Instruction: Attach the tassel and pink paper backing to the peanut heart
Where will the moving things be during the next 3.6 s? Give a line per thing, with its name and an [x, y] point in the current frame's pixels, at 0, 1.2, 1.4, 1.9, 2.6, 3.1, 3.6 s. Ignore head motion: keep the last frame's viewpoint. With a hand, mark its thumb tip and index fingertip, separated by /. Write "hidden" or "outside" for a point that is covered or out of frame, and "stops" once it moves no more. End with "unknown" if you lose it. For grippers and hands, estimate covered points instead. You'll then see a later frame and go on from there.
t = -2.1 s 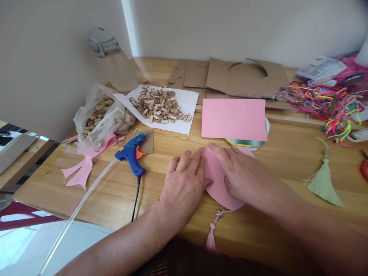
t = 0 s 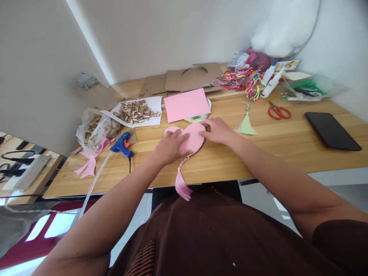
right hand: [199, 133]/[200, 131] [179, 161]/[183, 136] [186, 154]/[190, 132] [209, 130]/[203, 129] [206, 130]/[207, 135] [193, 147]/[190, 132] [190, 146]/[179, 131]

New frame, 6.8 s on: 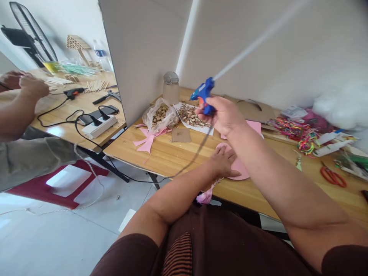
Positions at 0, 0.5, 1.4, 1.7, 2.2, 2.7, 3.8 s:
blue hot glue gun: [204, 90] [284, 123] [260, 130] [244, 133] [235, 132] [243, 133] [237, 140]
right hand: [204, 101]/[204, 100] [276, 123]/[270, 131] [256, 133]/[252, 140] [239, 136]/[237, 139] [231, 136]/[230, 139] [238, 137]/[237, 142] [236, 140]/[246, 146]

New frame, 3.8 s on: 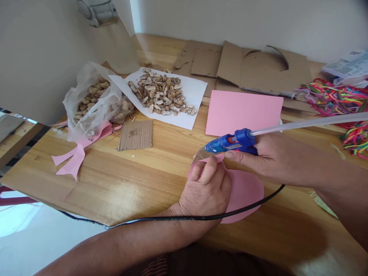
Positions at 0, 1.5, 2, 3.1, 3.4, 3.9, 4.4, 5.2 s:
blue hot glue gun: [231, 143] [232, 144] [233, 143] [234, 142] [238, 141] [242, 141] [250, 144] [248, 144]
right hand: [224, 154]/[245, 163] [226, 154]/[237, 161] [226, 153]/[244, 163] [228, 152]/[243, 160] [232, 150]/[248, 160] [238, 150]/[258, 161] [246, 153]/[267, 165] [244, 152]/[257, 165]

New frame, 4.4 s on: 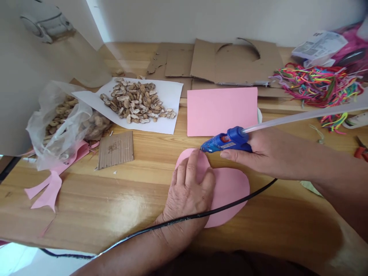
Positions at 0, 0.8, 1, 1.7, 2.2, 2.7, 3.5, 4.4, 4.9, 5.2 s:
blue hot glue gun: [228, 141] [226, 141] [229, 142] [232, 144] [238, 148] [281, 149] [267, 181] stops
left hand: [204, 181]/[210, 172] [206, 181]/[210, 170] [206, 180]/[211, 172] [206, 181]/[211, 171] [204, 182]/[210, 171] [209, 178]/[203, 155] [207, 177]/[198, 150] [212, 178]/[196, 148] [213, 178]/[201, 151] [214, 179]/[203, 153]
right hand: [224, 151]/[247, 160] [222, 151]/[238, 161] [225, 151]/[240, 161] [230, 154]/[246, 164] [233, 158]/[249, 168] [263, 161]/[264, 173] [264, 185]/[246, 193] [262, 184]/[246, 192] [268, 186]/[244, 182] [266, 186]/[249, 191]

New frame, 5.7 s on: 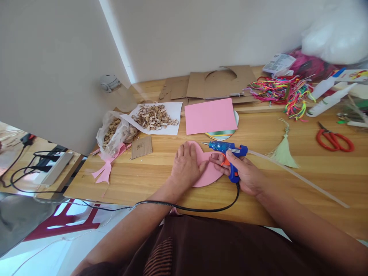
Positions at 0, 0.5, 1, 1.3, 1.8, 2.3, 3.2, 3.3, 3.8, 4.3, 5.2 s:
blue hot glue gun: [229, 150] [261, 143] [252, 144] [243, 146] [243, 144] [240, 145] [225, 144] [223, 143] stops
left hand: [205, 160]/[192, 143] [205, 159]/[209, 154] [205, 158]/[210, 149] [210, 161]/[215, 152] [205, 161]/[211, 160] [197, 164]/[206, 161] [196, 164]/[196, 162] stops
right hand: [225, 150]/[222, 160] [253, 142]/[244, 152] [246, 144]/[238, 153] [240, 147]/[232, 157] [239, 145]/[233, 157] [231, 149]/[236, 161] [220, 151]/[232, 159] [218, 150]/[230, 157] [215, 150]/[227, 156] stops

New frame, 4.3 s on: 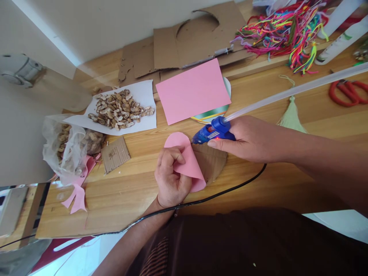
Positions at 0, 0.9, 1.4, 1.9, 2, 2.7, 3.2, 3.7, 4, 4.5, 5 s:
blue hot glue gun: [213, 132] [216, 133] [216, 134] [220, 136] [221, 136] [224, 136] [226, 136] [238, 129] [250, 125] [249, 134] [240, 134]
left hand: [185, 164]/[184, 164] [185, 164]/[185, 164] [187, 164]/[185, 164] [187, 163]/[187, 163] [187, 164]/[187, 163] [189, 165]/[192, 161] [191, 165]/[195, 160] [192, 164]/[199, 158] [190, 166]/[200, 159] [191, 164]/[201, 151] [191, 164]/[203, 148]

